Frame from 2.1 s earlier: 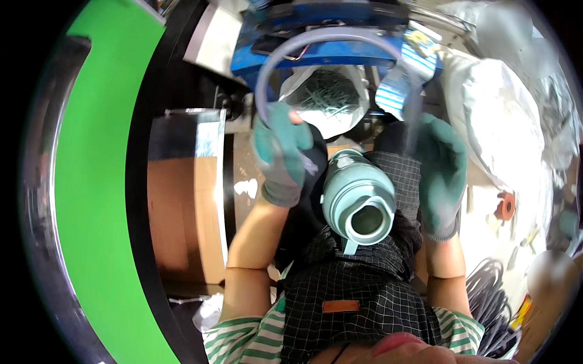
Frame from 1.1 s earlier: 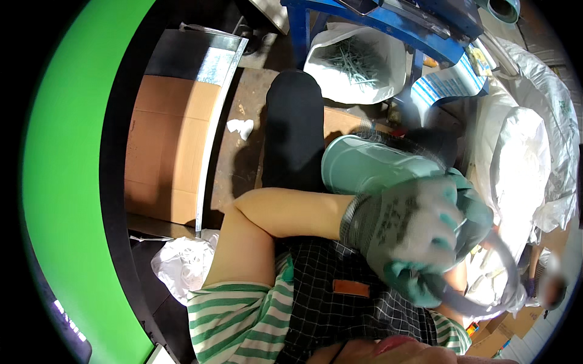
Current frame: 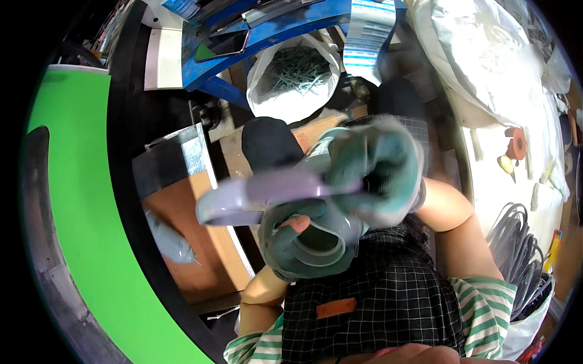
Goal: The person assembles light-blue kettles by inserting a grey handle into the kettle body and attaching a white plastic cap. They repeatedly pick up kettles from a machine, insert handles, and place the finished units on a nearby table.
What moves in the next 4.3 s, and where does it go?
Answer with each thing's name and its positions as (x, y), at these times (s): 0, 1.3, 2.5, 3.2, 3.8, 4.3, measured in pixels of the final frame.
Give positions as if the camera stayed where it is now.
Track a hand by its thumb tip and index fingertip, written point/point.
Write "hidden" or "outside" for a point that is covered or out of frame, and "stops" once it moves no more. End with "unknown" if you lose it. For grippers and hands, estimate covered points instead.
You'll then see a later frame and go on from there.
light-blue kettle body: (314, 205) (546, 159) (566, 191) stops
light-blue kettle body: (169, 238) (169, 238) (193, 182) (232, 281) (276, 223) (292, 228)
left hand: (327, 230)/(308, 187) (279, 161)/(252, 147) (209, 205)/(212, 201) (315, 223)/(296, 211) (324, 223)/(320, 206) (343, 227)/(345, 214)
right hand: (335, 182)/(331, 159) (525, 147)/(530, 142) (386, 160)/(386, 140) (310, 237)/(302, 180) (306, 211)/(300, 179) (338, 224)/(314, 183)

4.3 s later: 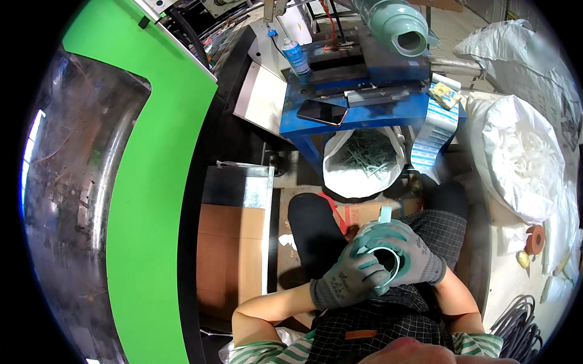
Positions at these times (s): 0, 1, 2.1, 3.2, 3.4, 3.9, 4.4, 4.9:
light-blue kettle body: (378, 250) (404, 246) (392, 248) (381, 224) (383, 223) (391, 227) (398, 234) (386, 238)
strip of blue and white labels: (435, 135) (435, 135) (435, 135) (435, 135) (435, 135) (435, 135) (448, 131) (437, 130)
left hand: (379, 286)/(386, 274) (407, 276)/(402, 231) (390, 261)/(392, 253) (378, 251)/(377, 223) (376, 245)/(378, 222) (369, 236)/(378, 225) (383, 213)/(389, 190) (418, 151)/(417, 134)
right hand: (378, 281)/(373, 243) (446, 246)/(445, 224) (415, 234)/(406, 218) (380, 254)/(376, 238) (381, 253)/(377, 236) (379, 257)/(378, 246) (435, 148)/(439, 141) (435, 157)/(433, 148)

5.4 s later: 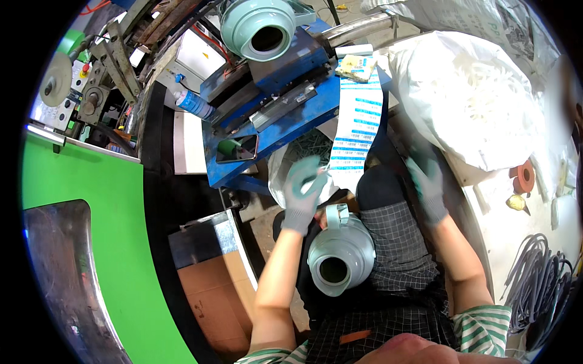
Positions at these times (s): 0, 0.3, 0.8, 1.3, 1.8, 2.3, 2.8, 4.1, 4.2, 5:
light-blue kettle body: (258, 25) (258, 25) (258, 25) (258, 25) (258, 25) (263, 24) (325, 282) (362, 273) (367, 274) (376, 289)
light-blue kettle body: (341, 256) (373, 261) (345, 248) (340, 252) (354, 255) (476, 97) (258, 48) (240, 37) stops
grey curved handle: hidden hidden hidden hidden hidden hidden hidden (546, 246) (547, 243) (552, 219)
small blue and white sticker: (323, 169) (317, 194) (303, 244) (312, 240) (332, 193) hidden hidden hidden hidden hidden
left hand: (326, 176)/(322, 171) (355, 244)/(353, 240) (294, 252)/(296, 249) (304, 252)/(298, 252) (290, 212)/(276, 197) (329, 87)/(305, 63) (344, 282)/(327, 286) (352, 289)/(341, 292) (357, 291)/(344, 294) (387, 263)/(388, 252)
right hand: (414, 161)/(413, 150) (432, 255)/(407, 258) (401, 310)/(421, 235) (395, 307)/(416, 240) (423, 300)/(432, 227) (515, 202)/(522, 158) (310, 58)/(323, 36) (525, 245)/(534, 247) (524, 246)/(532, 242) (519, 236)/(523, 228)

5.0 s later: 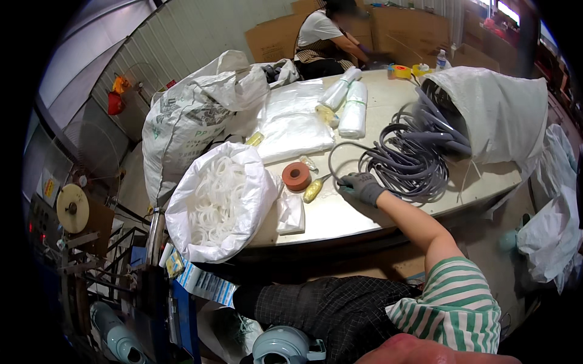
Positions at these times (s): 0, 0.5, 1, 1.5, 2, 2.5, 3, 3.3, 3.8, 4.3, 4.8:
light-blue kettle body: (282, 348) (282, 346) (264, 356) (269, 339) (286, 334) (276, 350) outside outside outside outside outside
grey curved handle: (339, 146) (220, 202) outside outside (230, 284) (414, 139) (211, 281) (224, 317) (230, 325) (215, 320) outside
left hand: (275, 332)/(269, 329) (262, 330)/(254, 326) outside/(240, 363) outside (222, 346)/(230, 341) outside outside outside outside outside outside
right hand: (341, 190)/(339, 182) (273, 257)/(256, 246) outside/(226, 345) (291, 343)/(247, 320) (310, 343)/(256, 319) (300, 354)/(247, 336) (247, 329)/(225, 313) (233, 329)/(216, 321) (239, 334)/(223, 328) (228, 346)/(209, 331) (247, 307)/(241, 285)

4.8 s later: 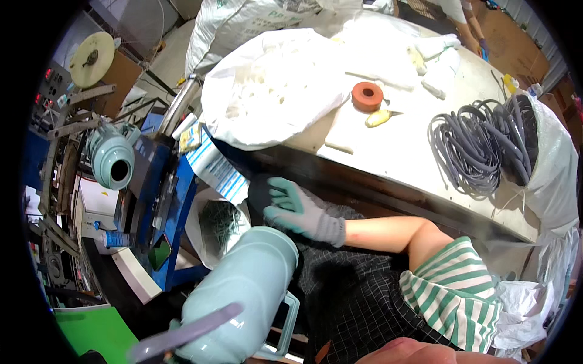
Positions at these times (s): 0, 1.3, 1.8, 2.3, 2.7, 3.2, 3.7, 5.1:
light-blue kettle body: (239, 296) (450, 73) stops
light-blue kettle body: hidden hidden hidden hidden hidden (256, 355) (256, 355) (266, 362)
grey curved handle: (187, 333) (459, 23) (459, 23) (459, 23) (459, 23) hidden hidden hidden
left hand: (226, 326)/(182, 321) (262, 264)/(250, 264) (275, 260)/(264, 260) (276, 260)/(265, 259) (277, 261)/(266, 260) (290, 257)/(282, 256) (234, 297)/(218, 301) (277, 363)/outside
right hand: (269, 218)/(268, 189) (283, 223)/(274, 191) (280, 229)/(270, 198) (286, 224)/(277, 193) (288, 224)/(279, 193) (303, 223)/(294, 196) (331, 197)/(323, 171) (335, 173)/(324, 157)

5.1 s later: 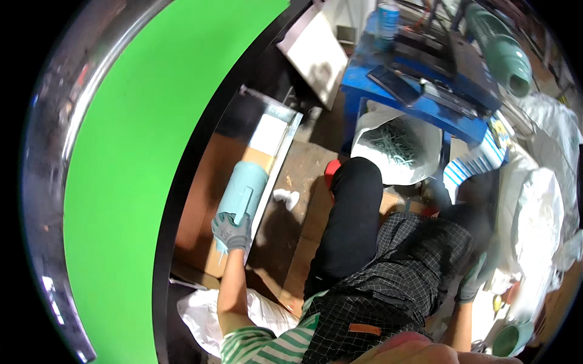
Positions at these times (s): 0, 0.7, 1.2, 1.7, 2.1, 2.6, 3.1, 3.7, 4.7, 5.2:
light-blue kettle body: (240, 202) (398, 236) (408, 234) (405, 238) (404, 247) (437, 173) (424, 245) (423, 247) (419, 233) (421, 231)
white plastic ring: hidden hidden hidden hidden hidden hidden hidden (524, 212) (424, 235) hidden
left hand: (246, 216)/(229, 216) (403, 247)/(415, 213) (410, 256)/(421, 234) (404, 263)/(410, 246) (394, 277)/(410, 259) (441, 221)/(445, 177) (421, 268)/(442, 227) (423, 281)/(444, 236) (410, 250)/(419, 232) (419, 239)/(431, 213)
right hand: (480, 257)/(489, 246) (429, 248)/(402, 247) (394, 258)/(425, 223) (397, 250)/(416, 226) (404, 264)/(419, 235) (430, 197)/(456, 167) (477, 257)/(483, 242) (522, 213)/(524, 214) (423, 265)/(431, 245) (421, 250)/(423, 234)

